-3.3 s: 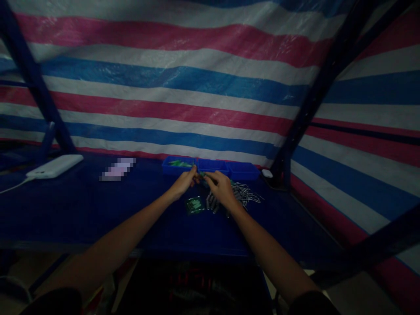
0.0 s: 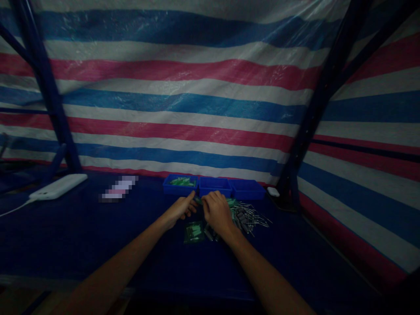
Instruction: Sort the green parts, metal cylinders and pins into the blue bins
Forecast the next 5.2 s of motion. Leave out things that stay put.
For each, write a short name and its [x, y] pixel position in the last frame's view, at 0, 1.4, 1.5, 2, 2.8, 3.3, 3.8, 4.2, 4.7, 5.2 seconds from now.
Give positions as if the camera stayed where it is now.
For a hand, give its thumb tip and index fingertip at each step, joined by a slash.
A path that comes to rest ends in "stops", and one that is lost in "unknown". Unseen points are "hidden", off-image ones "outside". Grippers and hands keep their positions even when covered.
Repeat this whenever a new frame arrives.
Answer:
small clear bag of green parts: [198, 202] [206, 197] [205, 198] [198, 198] [201, 202] [206, 195] [197, 190] [182, 182] stops
small clear bag of green parts: [194, 232] [194, 232] [194, 232] [194, 232] [194, 232] [194, 232] [194, 232] [194, 232] [195, 222] [203, 200]
left hand: [196, 193]/[198, 206] [200, 198]/[202, 197] [201, 201]/[204, 202] [198, 195]/[198, 196] [198, 195]/[198, 196] [206, 201]/[206, 203] [190, 188]/[192, 192] [180, 185]/[181, 180] [191, 189]/[193, 187] [199, 190]/[202, 205]
right hand: [204, 201]/[202, 202] [213, 189]/[205, 203] [211, 191]/[208, 202] [208, 202]/[201, 199] [212, 203]/[199, 196] [209, 193]/[207, 202] [210, 199]/[203, 192] [200, 210]/[199, 203] [191, 230]/[190, 219] [207, 199]/[203, 196]

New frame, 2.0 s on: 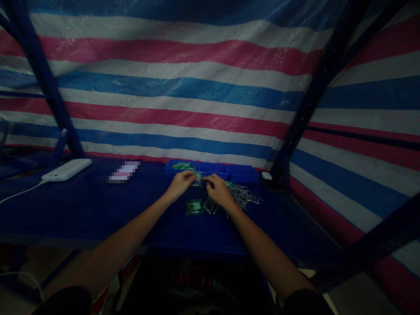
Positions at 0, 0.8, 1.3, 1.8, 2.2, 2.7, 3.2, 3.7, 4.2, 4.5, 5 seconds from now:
small clear bag of green parts: [198, 179] [200, 182] [205, 175] [196, 171] [182, 166] stops
small clear bag of green parts: [194, 207] [194, 207] [194, 207] [194, 207] [194, 207] [194, 199] [201, 180] [205, 177] [198, 178] [204, 177] [199, 179]
left hand: [197, 176]/[197, 177] [197, 176]/[198, 177] [204, 180]/[204, 183] [190, 170]/[191, 174] [181, 168]/[181, 164] [191, 171]/[192, 169] [198, 172]/[201, 185] [201, 180]/[206, 178] [197, 173]/[199, 178] [201, 182]/[207, 178] [196, 172]/[195, 179]
right hand: [206, 183]/[200, 180] [210, 183]/[198, 177] [207, 174]/[206, 182] [208, 179]/[202, 173] [199, 188]/[198, 183] [191, 206]/[190, 197] [205, 180]/[202, 177] [210, 171]/[204, 182] [206, 184]/[197, 177] [210, 171]/[207, 183] [209, 182]/[199, 175]

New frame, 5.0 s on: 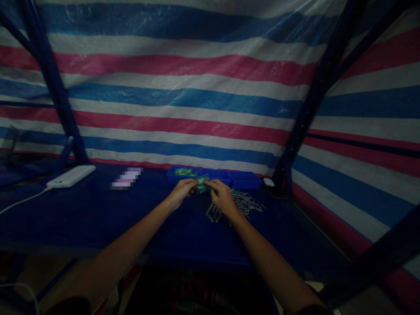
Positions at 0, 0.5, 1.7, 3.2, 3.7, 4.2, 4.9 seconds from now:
small clear bag of green parts: [201, 186] [188, 173] stops
small clear bag of green parts: hidden [223, 192] [213, 188] [204, 188] [198, 183] [204, 185] [207, 188]
left hand: [199, 179]/[198, 186] [190, 176]/[187, 169] [201, 181]/[199, 177] [196, 181]/[196, 183] [196, 182]/[194, 177] [206, 189]/[205, 190] [210, 195]/[210, 193]
right hand: [212, 188]/[202, 182] [227, 182]/[227, 178] [215, 187]/[210, 185] [206, 192]/[200, 186] [206, 192]/[199, 188] [209, 188]/[204, 189] [211, 183]/[211, 187]

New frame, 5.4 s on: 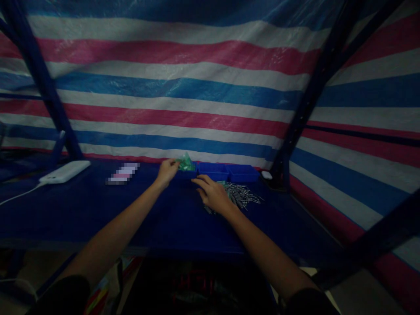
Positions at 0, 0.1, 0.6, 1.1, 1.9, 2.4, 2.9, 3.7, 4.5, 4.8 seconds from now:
small clear bag of green parts: [186, 163] [179, 158] [183, 165] stops
small clear bag of green parts: hidden hidden [221, 187] [218, 188] [209, 183] [208, 177] [201, 184] [202, 178] [212, 175] [210, 173]
left hand: [181, 162]/[183, 164] [176, 158]/[178, 159] [181, 162]/[182, 158] [209, 187]/[210, 189] [207, 182]/[208, 183] [207, 183]/[207, 182] [202, 179]/[202, 183] [198, 170]/[204, 183] [204, 181]/[209, 176] [205, 180]/[209, 175]
right hand: [200, 190]/[191, 180] [199, 190]/[192, 178] [222, 181]/[221, 178] [220, 195]/[214, 186] [213, 185]/[205, 185] [212, 173]/[210, 180] [208, 186]/[203, 184] [208, 182]/[204, 179] [211, 179]/[212, 180] [212, 174]/[210, 175]

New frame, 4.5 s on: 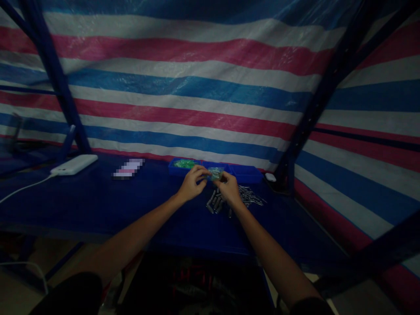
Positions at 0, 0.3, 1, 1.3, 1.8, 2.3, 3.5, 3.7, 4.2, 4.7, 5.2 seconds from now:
small clear bag of green parts: [215, 174] [214, 172] [184, 162] [187, 163] [191, 165] [184, 163] stops
small clear bag of green parts: hidden hidden [220, 184] [220, 184] [220, 184] [221, 182] [206, 177] [208, 180] [209, 178] [211, 178] [204, 181]
left hand: [206, 180]/[212, 175] [207, 179]/[212, 174] [178, 159]/[178, 158] [180, 163]/[184, 161] [180, 167]/[185, 167] [206, 176]/[205, 167] [205, 179]/[209, 177] [201, 182]/[210, 181] [207, 175]/[208, 181] [204, 181]/[213, 177] [204, 174]/[208, 182]
right hand: [214, 178]/[214, 179] [215, 173]/[213, 174] [224, 174]/[222, 175] [228, 171]/[228, 173] [229, 175]/[229, 174] [221, 183]/[223, 176] [212, 172]/[209, 183] [210, 176]/[211, 180] [214, 180]/[212, 180] [214, 175]/[215, 185] [210, 184]/[203, 179]

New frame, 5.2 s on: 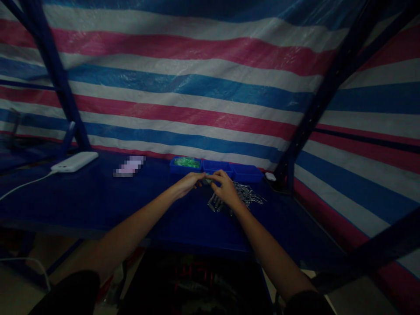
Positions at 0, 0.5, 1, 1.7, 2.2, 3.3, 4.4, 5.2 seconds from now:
small clear bag of green parts: [206, 179] [214, 177] [207, 173] [192, 157] [195, 164] [187, 162] stops
pile of metal cylinders and pins: [234, 197] [234, 197] [234, 197] [234, 197] [234, 197] [230, 200] [226, 204] [226, 204]
left hand: [206, 172]/[209, 180] [207, 186]/[219, 175] [201, 166]/[208, 176] [189, 157]/[190, 153] [192, 165]/[194, 163] [231, 182]/[229, 179] [211, 174]/[213, 168] [205, 174]/[206, 172]
right hand: [211, 182]/[205, 177] [216, 172]/[215, 182] [214, 178]/[209, 178] [218, 177]/[215, 175] [225, 174]/[225, 174] [230, 185]/[229, 182] [238, 176]/[240, 169] [227, 177]/[228, 174]

